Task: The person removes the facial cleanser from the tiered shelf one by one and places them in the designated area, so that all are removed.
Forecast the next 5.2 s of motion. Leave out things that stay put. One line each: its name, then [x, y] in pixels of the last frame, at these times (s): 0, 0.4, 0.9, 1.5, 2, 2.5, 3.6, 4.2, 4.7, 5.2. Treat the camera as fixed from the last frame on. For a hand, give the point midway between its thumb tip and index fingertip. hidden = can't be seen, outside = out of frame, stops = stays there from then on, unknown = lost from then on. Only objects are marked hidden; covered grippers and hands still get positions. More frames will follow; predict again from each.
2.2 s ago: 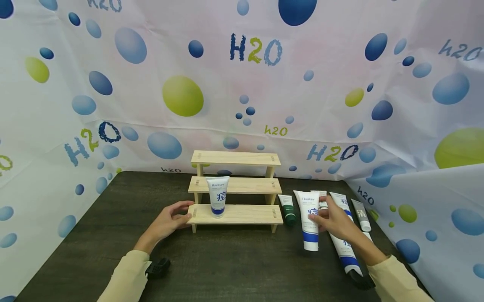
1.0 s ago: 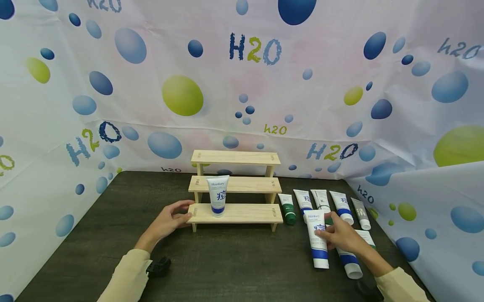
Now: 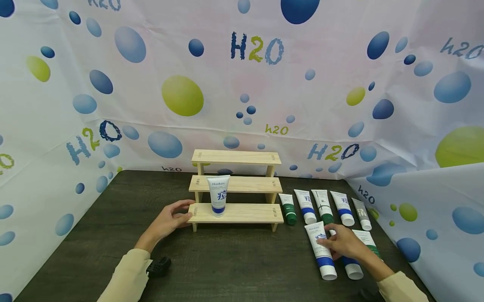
large white cleanser tube with blue band: [219, 194] [219, 194] [219, 194] [219, 194] [219, 194] [219, 194] [219, 194] [218, 194] [222, 196] [234, 196]
right hand: [321, 236] [322, 238] [327, 231] [303, 213] [278, 207] [257, 203] [224, 194] [218, 193] [222, 194] [235, 192]

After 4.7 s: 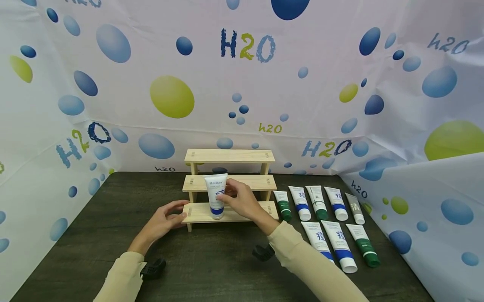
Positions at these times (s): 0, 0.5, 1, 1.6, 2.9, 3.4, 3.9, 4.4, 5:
large white cleanser tube with blue band: [216, 195] [229, 195] [245, 195] [260, 199] [288, 216] [293, 227] [295, 238] [294, 246] [293, 247]
right hand: [216, 193] [230, 191] [246, 192] [262, 195] [291, 206] [295, 215] [295, 226] [294, 233] [293, 233]

